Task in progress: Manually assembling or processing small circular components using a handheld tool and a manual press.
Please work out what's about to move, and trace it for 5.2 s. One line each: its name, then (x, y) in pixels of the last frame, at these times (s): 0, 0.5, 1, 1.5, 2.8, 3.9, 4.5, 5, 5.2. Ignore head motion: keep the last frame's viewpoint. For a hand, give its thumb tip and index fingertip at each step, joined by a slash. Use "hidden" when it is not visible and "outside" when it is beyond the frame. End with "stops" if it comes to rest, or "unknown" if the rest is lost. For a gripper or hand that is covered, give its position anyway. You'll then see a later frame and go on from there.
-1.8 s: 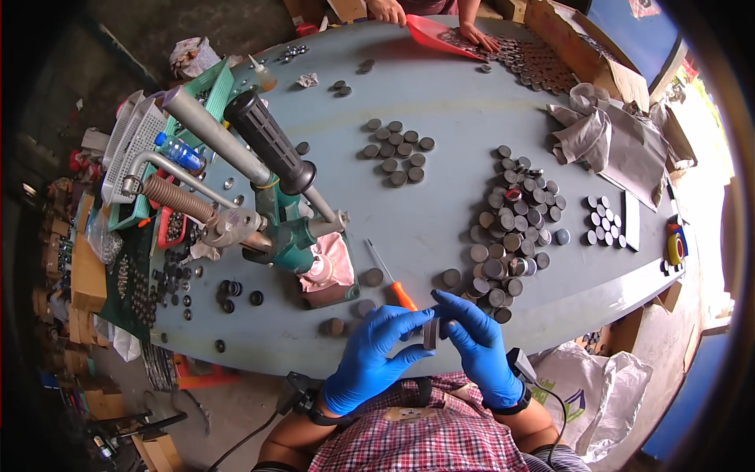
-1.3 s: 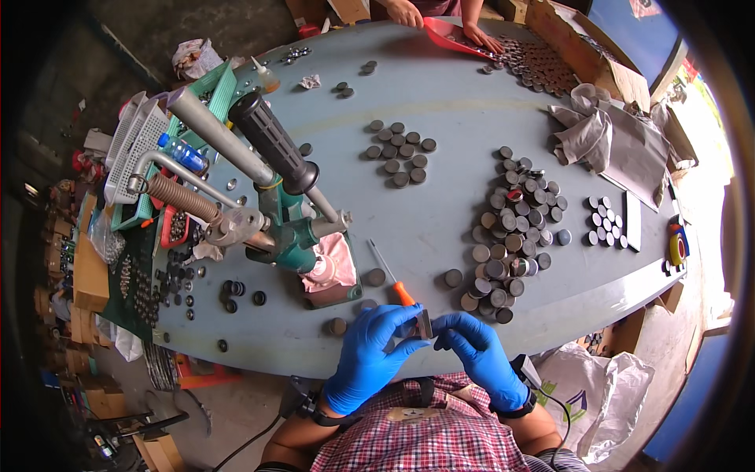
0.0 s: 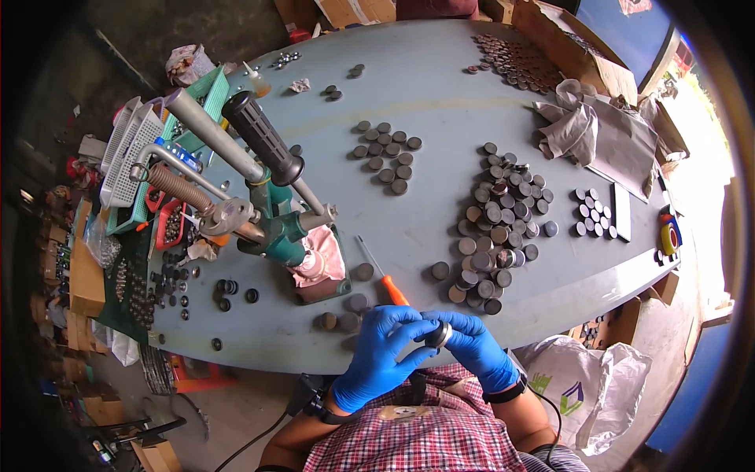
dark round metal disc: (439, 335) (433, 321) (426, 324) (418, 310) (425, 181) stops
dark round metal disc: hidden hidden hidden hidden (425, 306) (405, 307) (396, 311) (315, 286) (313, 269)
left hand: (431, 350)/(431, 323) (435, 347)/(421, 310) (425, 342)/(418, 311) (414, 326)/(406, 294) (422, 324)/(415, 294) (400, 320)/(389, 291) (394, 329)/(380, 299) (329, 293)/(311, 277) (322, 271)/(306, 263)
right hand: (439, 332)/(421, 321) (440, 333)/(439, 317) (459, 326)/(442, 309) (418, 317)/(418, 295) (459, 305)/(437, 339) (435, 301)/(414, 282) (406, 314)/(392, 306) (357, 240)/(358, 197) (307, 111)/(304, 90)

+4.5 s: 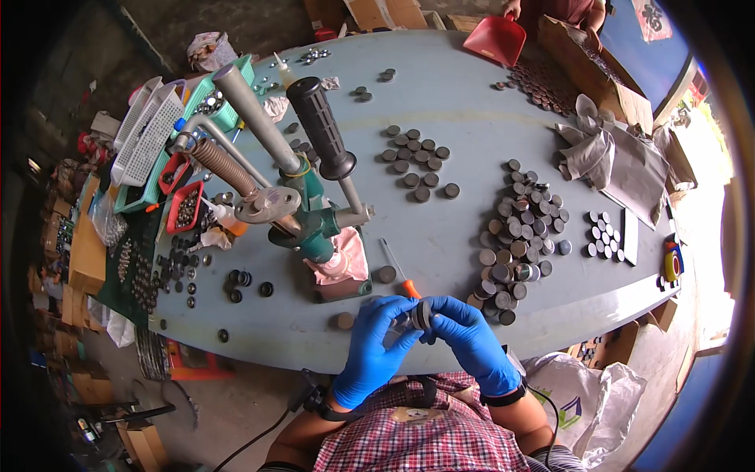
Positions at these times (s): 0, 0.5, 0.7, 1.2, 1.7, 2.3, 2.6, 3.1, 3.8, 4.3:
black-gripped press lever: (321, 127) (321, 127) (321, 130) (325, 227) (373, 231) (319, 134) (322, 128) stops
dark round metal disc: (422, 315) (325, 286) (318, 271) (312, 274) (306, 276) (305, 285) (314, 320) (395, 324) (361, 298) (317, 313)
left hand: (418, 332)/(409, 302) (348, 293)/(333, 275) (343, 270)/(328, 261) (351, 261)/(336, 252) (351, 264)/(330, 253) (346, 278)/(327, 267) (362, 320)/(343, 294) (403, 338)/(393, 305) (356, 306)/(367, 293) (328, 321)/(318, 309)
right hand: (433, 318)/(418, 310) (397, 242)/(400, 200) (377, 109)/(364, 88) (422, 105)/(399, 208) (456, 169)/(445, 224) (387, 112)/(374, 99) (381, 292)/(374, 276) (416, 312)/(403, 306) (416, 304)/(417, 282) (431, 295)/(433, 276)

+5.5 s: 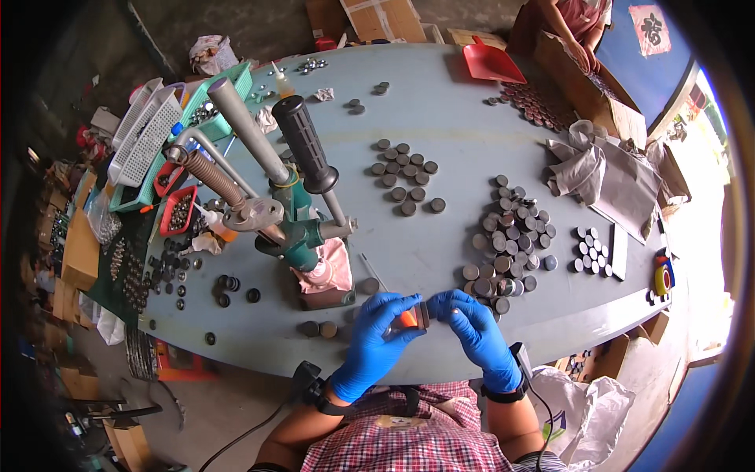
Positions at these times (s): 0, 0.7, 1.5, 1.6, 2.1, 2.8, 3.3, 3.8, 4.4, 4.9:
black-gripped press lever: (304, 144) (304, 144) (308, 143) (303, 152) (323, 229) (329, 286) (306, 143) stops
dark round metal disc: (421, 315) (419, 318) (319, 276) (319, 278) (321, 276) (317, 278) (350, 321) (394, 325) (426, 237) hidden
small batch of dark discs: (403, 173) (403, 173) (403, 173) (403, 173) (403, 173) (403, 173) (403, 173) (403, 173) (403, 173) (388, 140)
left hand: (419, 328)/(417, 297) (418, 335)/(412, 299) (325, 285)/(313, 272) (326, 286)/(316, 273) (332, 277)/(321, 264) (333, 275)/(316, 260) (356, 331)/(342, 308) (385, 340)/(384, 311) (392, 320)/(392, 293) (344, 325)/(344, 308)
right hand: (444, 314)/(432, 312) (427, 317)/(412, 319) (346, 83)/(302, 109) (344, 63)/(289, 119) (332, 157)/(307, 238) (330, 237)/(317, 286) (370, 296)/(365, 282) (413, 335)/(406, 335) (418, 242)/(432, 226) (368, 171)/(391, 140)

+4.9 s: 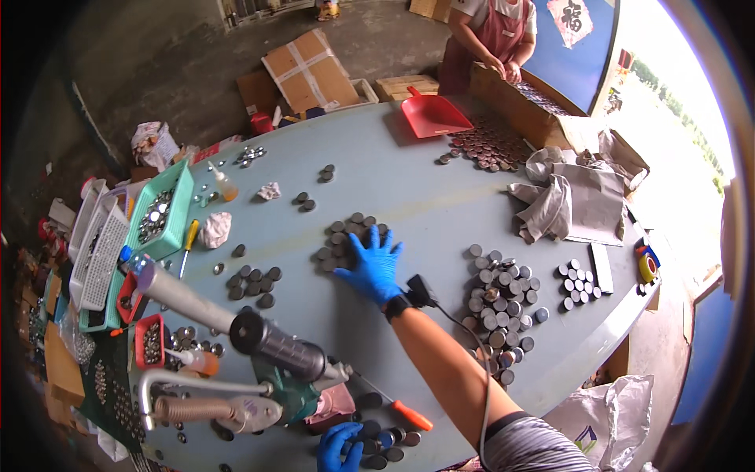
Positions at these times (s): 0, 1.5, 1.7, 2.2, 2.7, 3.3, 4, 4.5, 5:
small batch of dark discs: (354, 242) (339, 223) stops
large heap of dark discs: (500, 304) (480, 328) (473, 332) (467, 343) stops
dark round metal disc: hidden hidden hidden hidden (434, 399) (417, 426) (425, 455) (429, 441) (418, 434)
left hand: (361, 443)/(357, 429) (485, 423)/(487, 389) (487, 425)/(488, 393) (422, 349)/(408, 329) (431, 413)/(422, 393) (421, 438)/(407, 415) (429, 462)/(422, 447) (431, 452)/(422, 432) (418, 450)/(406, 428)
right hand: (339, 273)/(355, 234) (510, 278)/(513, 259) (481, 292)/(483, 267) (444, 317)/(444, 287) (437, 392)/(424, 390) (446, 438)/(441, 449) (431, 460)/(431, 443) (437, 439)/(429, 434) (440, 444)/(429, 445)

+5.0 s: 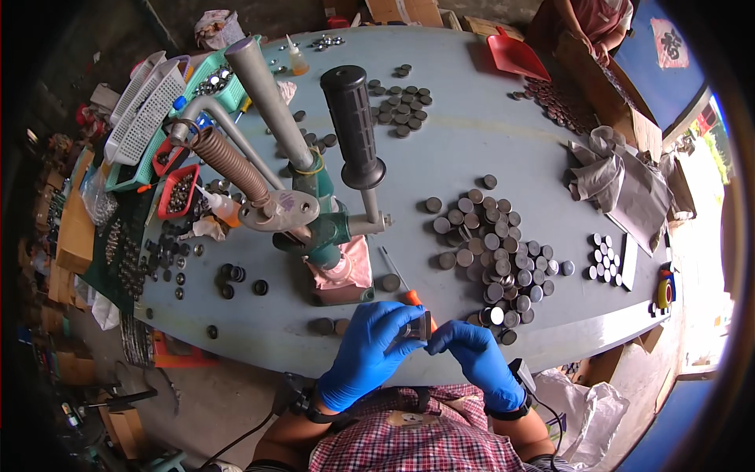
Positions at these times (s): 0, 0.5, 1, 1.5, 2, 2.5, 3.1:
dark round metal disc: (433, 205) (415, 182) (409, 285) (422, 318) (419, 137) stops
dark round metal disc: (441, 224) (441, 224) (441, 224) (441, 224) (433, 255) (421, 295) (420, 309)
left hand: (420, 345)/(419, 310) (390, 318)/(379, 284) (408, 312)/(398, 274) (414, 328)/(411, 296) (388, 314)/(385, 286) (417, 316)/(410, 282) (414, 324)/(408, 292)
right hand: (440, 351)/(430, 346) (399, 206)/(408, 192) (413, 298)/(412, 276) (445, 306)/(431, 304) (423, 218)/(431, 201) (424, 309)/(419, 283) (447, 306)/(426, 311)

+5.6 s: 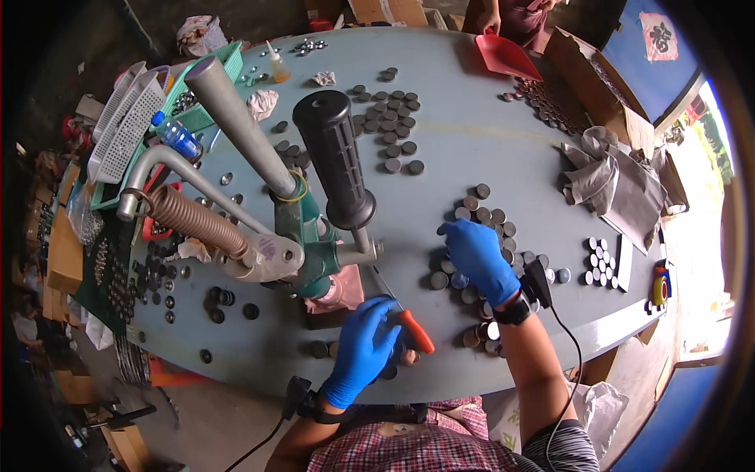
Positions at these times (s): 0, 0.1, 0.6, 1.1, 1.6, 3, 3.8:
dark round metal disc: hidden (456, 243) (432, 326) (415, 321) (435, 347) (430, 346) (407, 176)
left hand: (396, 328)/(391, 301) (406, 331)/(407, 305) (426, 349)/(430, 319) (426, 349)/(412, 320) (429, 370)/(431, 346) (431, 369)/(433, 336) (387, 337)/(385, 312)
right hand: (439, 239)/(442, 232) (460, 265)/(447, 250) (444, 343)/(434, 318) (449, 348)/(431, 368) (439, 365)/(442, 346) (453, 394)/(449, 406) (429, 258)/(443, 251)

